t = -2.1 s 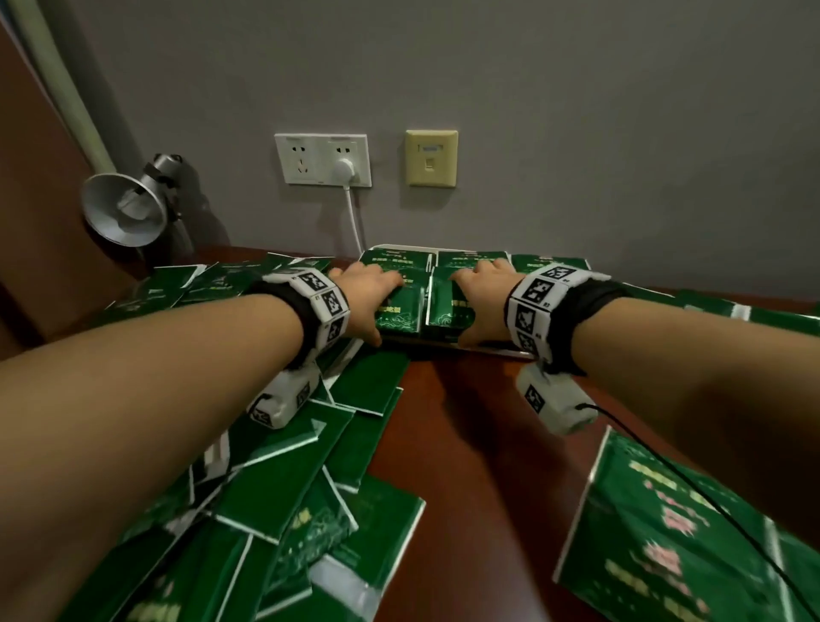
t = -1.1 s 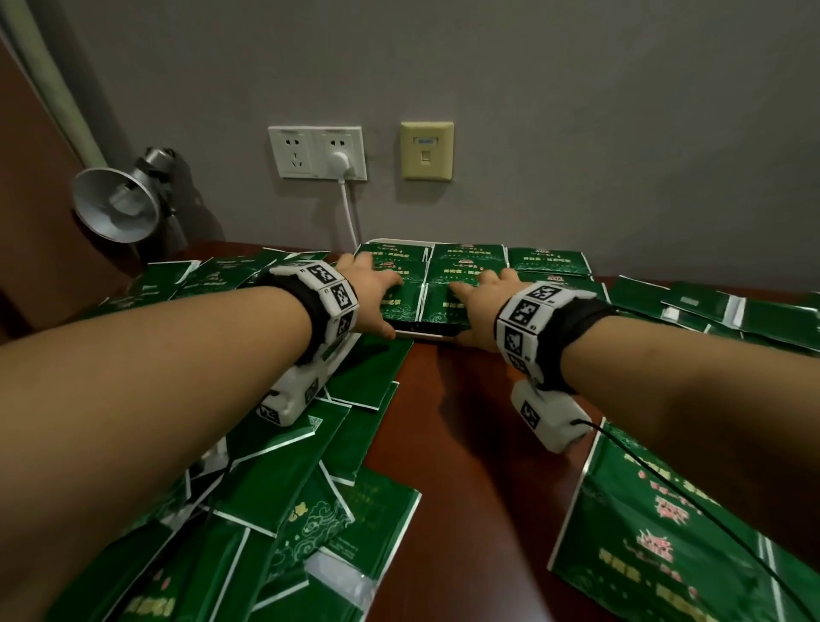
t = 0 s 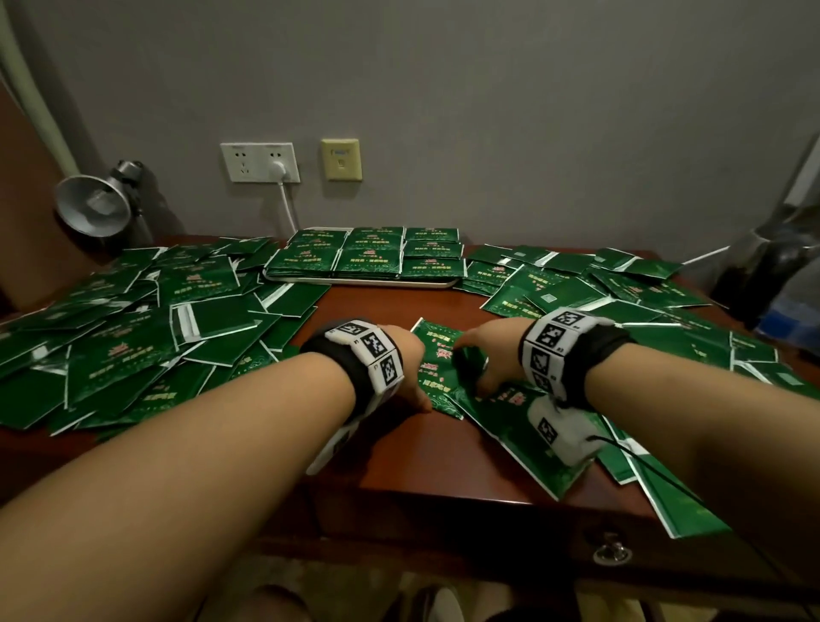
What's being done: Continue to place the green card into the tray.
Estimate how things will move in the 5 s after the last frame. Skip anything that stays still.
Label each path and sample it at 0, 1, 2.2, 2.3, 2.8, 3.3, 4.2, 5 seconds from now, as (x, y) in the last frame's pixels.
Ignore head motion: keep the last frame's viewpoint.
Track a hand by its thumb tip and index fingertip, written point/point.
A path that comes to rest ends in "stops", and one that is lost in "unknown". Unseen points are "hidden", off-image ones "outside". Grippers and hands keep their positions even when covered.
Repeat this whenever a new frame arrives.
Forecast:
green card packet: (433, 372) (396, 363) (352, 322) (351, 330) (356, 337) (376, 325) (313, 246) (330, 217)
green card packet: (525, 423) (474, 371) (432, 384) (429, 381) (405, 361) (395, 382) (373, 315) (337, 227)
left hand: (431, 409)/(399, 376) (421, 381)/(401, 314) (337, 315)/(344, 308) (337, 322)/(344, 318) (369, 369)/(336, 322) (390, 343)/(348, 312) (315, 277)/(304, 230) (322, 237)/(329, 216)
right hand: (477, 397)/(460, 353) (459, 323)/(468, 318) (396, 367)/(426, 325) (398, 383)/(420, 334) (423, 344)/(442, 353) (401, 395)/(391, 348) (377, 338)/(380, 300) (341, 243)/(346, 226)

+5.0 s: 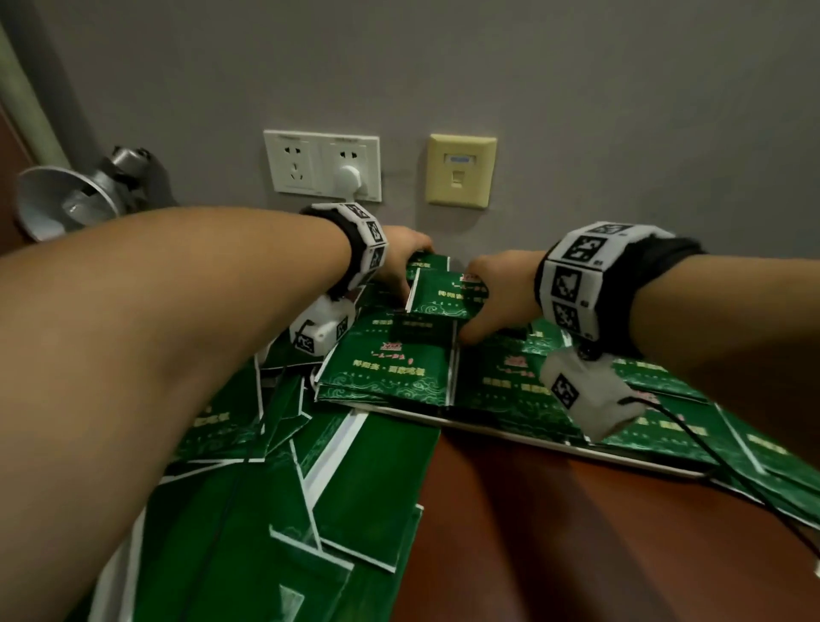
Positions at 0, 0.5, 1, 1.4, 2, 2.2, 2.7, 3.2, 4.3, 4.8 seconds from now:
green card packet: (427, 265) (415, 274) (405, 283) stops
green card packet: (447, 295) (426, 284) (402, 300) (405, 318) stops
left hand: (412, 302)/(425, 263) (405, 270)/(419, 247) (319, 258)/(344, 251) outside/(397, 528) outside outside outside outside outside outside
right hand: (462, 337)/(470, 300) (428, 329)/(450, 291) (414, 335)/(435, 283) outside outside outside outside outside outside outside

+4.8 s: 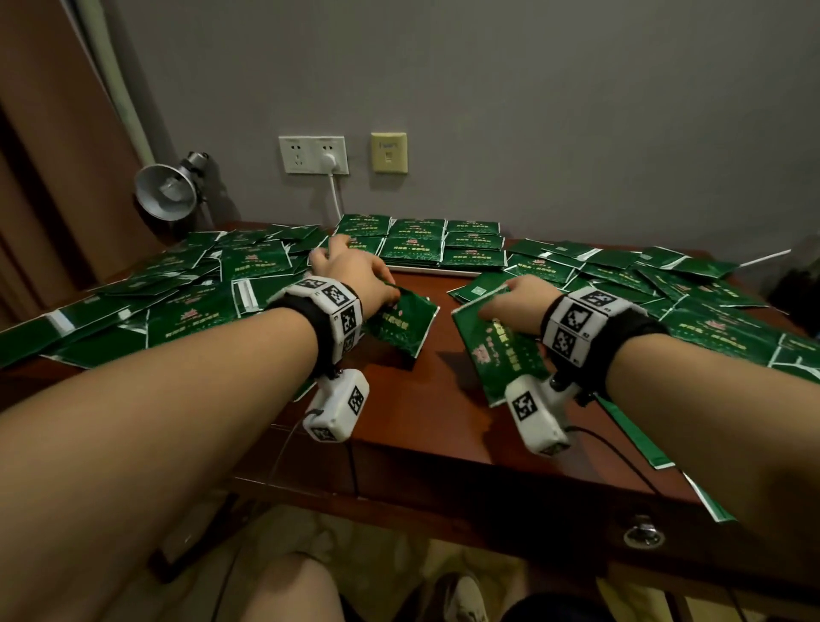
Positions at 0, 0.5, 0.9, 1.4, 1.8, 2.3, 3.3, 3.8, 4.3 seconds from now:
green card packet: (404, 321) (416, 332) (423, 336) (415, 329) (406, 278) (420, 236) (413, 243) stops
green card packet: (497, 346) (471, 361) (456, 365) (469, 359) (479, 301) (467, 247) (476, 250) stops
green card packet: (484, 287) (484, 287) (484, 287) (484, 287) (484, 287) (484, 287) (484, 287) (466, 315) (444, 338)
left hand: (399, 290)/(392, 290) (394, 296)/(378, 313) (424, 367)/(403, 314) (404, 362)/(401, 299) (383, 305)/(400, 259) (405, 259)/(416, 224) (426, 259)/(439, 231) (448, 356)/(451, 298) (443, 389)/(427, 345)
right hand: (485, 312)/(497, 311) (489, 345)/(506, 346) (452, 388)/(468, 339) (463, 398)/(480, 339) (482, 326)/(484, 282) (464, 270)/(473, 233) (485, 266)/(481, 244) (466, 365)/(490, 335) (458, 379)/(457, 329)

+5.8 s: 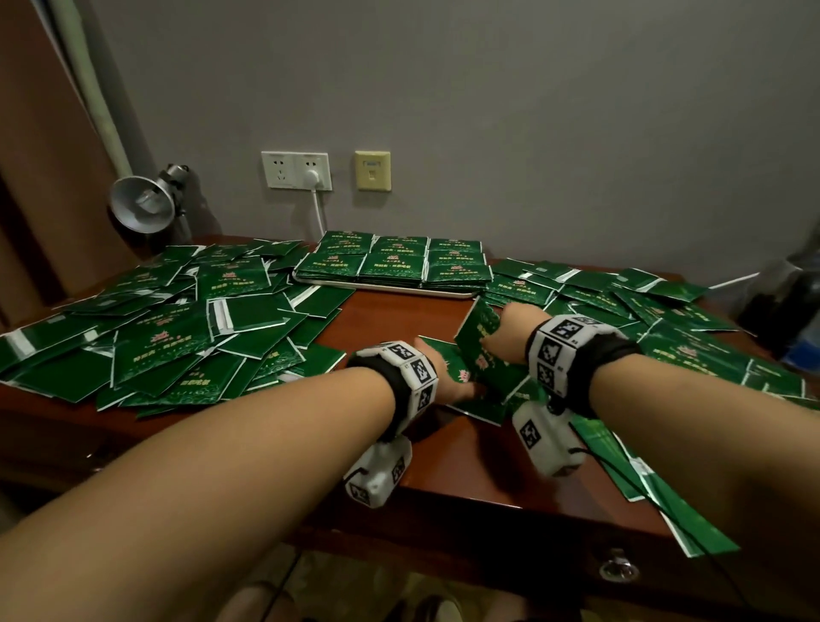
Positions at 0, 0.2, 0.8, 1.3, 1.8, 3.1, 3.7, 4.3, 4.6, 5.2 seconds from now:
green card packet: (455, 375) (465, 375) (409, 313) (401, 330) (406, 332) (407, 246) (409, 246) (397, 249) stops
green card packet: (489, 349) (496, 359) (482, 339) (453, 380) (455, 355) (450, 263) (459, 266) stops
green card packet: (496, 380) (496, 380) (496, 380) (496, 380) (496, 380) (496, 380) (496, 380) (473, 378) (473, 375) (473, 368)
left hand: (480, 374)/(436, 341) (480, 384)/(444, 368) (379, 313)/(388, 298) (380, 325)/(363, 309) (415, 356)/(396, 319) (404, 259)/(404, 227) (415, 270)/(423, 247) (458, 405)/(459, 347) (458, 403)/(450, 329) (458, 403)/(453, 308)
right hand: (476, 338)/(497, 337) (499, 346)/(519, 343) (487, 324)/(518, 305) (451, 397)/(439, 348) (425, 366)/(448, 328) (448, 281)/(441, 245) (475, 342)/(480, 303) (473, 416)/(494, 362) (468, 420)/(494, 364) (475, 408)/(494, 365)

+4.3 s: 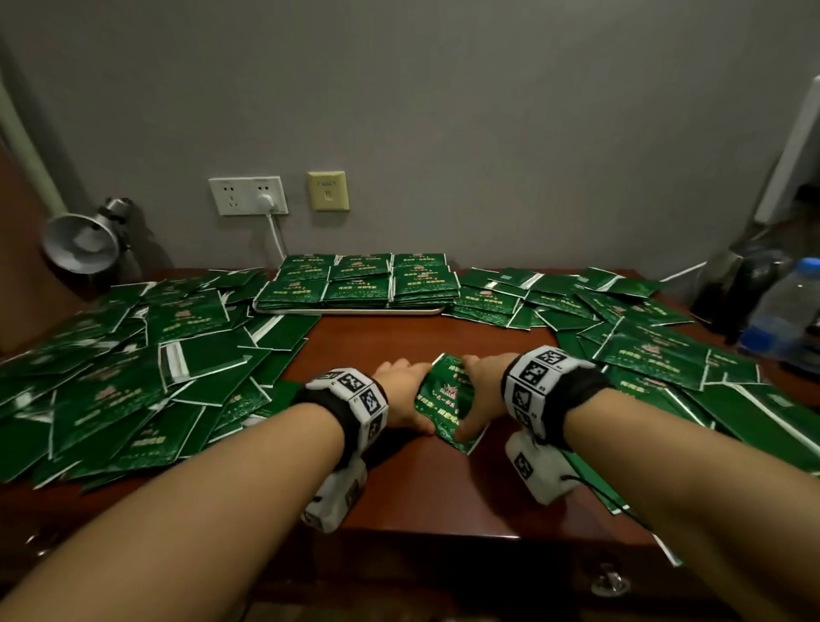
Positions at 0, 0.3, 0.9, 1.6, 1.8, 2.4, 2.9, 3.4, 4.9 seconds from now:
green card packet: (448, 400) (447, 396) (447, 388) (453, 373) (452, 372) (394, 352) (367, 394) (382, 372) (410, 258)
green card packet: hidden hidden hidden (587, 448) (587, 448) (483, 383) (449, 392) (435, 391) (420, 261)
left hand: (435, 430)/(431, 368) (435, 429)/(420, 351) (435, 428)/(422, 329) (425, 360)/(430, 361) (427, 359)/(432, 359) (367, 339)/(381, 335) (398, 397)/(363, 355) (393, 408)/(373, 362) (416, 248)/(426, 238)
right hand: (451, 441)/(467, 380) (446, 447)/(468, 382) (452, 433)/(468, 383) (565, 449)/(566, 404) (572, 454)/(569, 405) (469, 325)/(481, 313) (451, 400)/(468, 372) (429, 422)/(438, 369) (421, 274)/(424, 251)

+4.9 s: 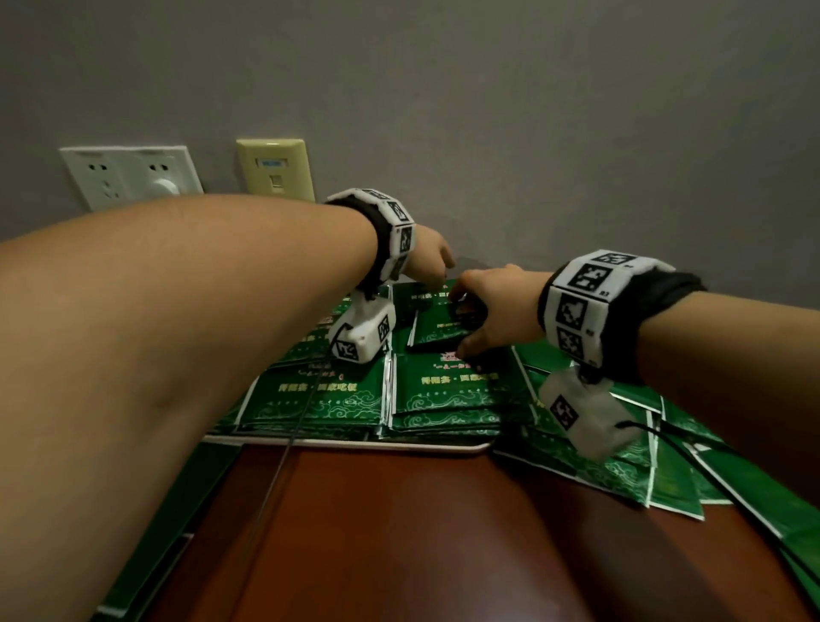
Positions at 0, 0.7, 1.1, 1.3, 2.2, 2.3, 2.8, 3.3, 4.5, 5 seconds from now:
green card packet: (423, 294) (469, 300) (448, 313) stops
green card packet: (446, 321) (454, 339) stops
left hand: (435, 284)/(450, 261) (436, 299)/(467, 286) outside unknown
right hand: (449, 350)/(452, 295) (573, 429)/(557, 367) outside outside outside outside outside outside outside outside

